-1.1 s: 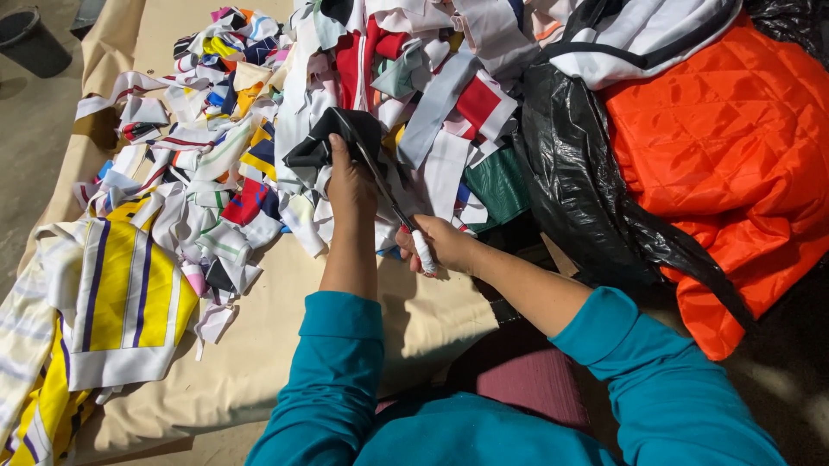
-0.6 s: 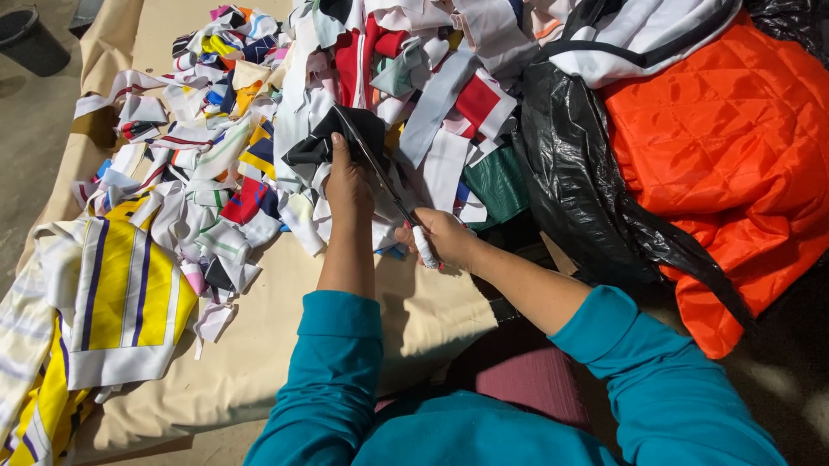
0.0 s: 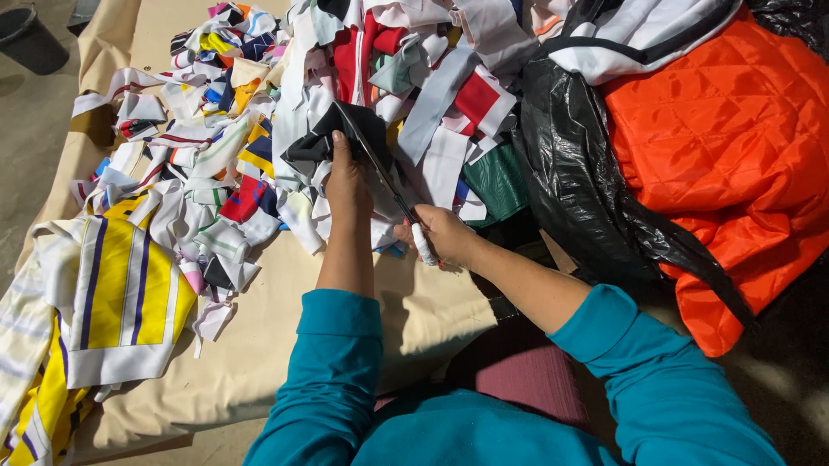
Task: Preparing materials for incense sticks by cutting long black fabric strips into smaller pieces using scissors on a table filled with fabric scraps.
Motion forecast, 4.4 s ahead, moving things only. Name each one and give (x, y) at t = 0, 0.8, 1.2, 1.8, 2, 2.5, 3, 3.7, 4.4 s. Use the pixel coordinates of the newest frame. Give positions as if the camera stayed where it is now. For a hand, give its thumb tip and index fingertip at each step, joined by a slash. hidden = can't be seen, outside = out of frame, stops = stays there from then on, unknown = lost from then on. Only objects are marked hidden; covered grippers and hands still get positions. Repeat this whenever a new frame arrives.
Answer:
black fabric bundle: (335, 135) (328, 130) (334, 133) (334, 132) (335, 133) (318, 133) (328, 128) (328, 130) (335, 129)
left hand: (336, 139)/(349, 148) (332, 138)/(338, 143) (341, 137)/(346, 147) (338, 139)/(343, 147) (345, 142)/(352, 152) (312, 121)/(325, 125) (326, 140)/(341, 135) (327, 139)/(338, 132) (335, 133)/(345, 143)

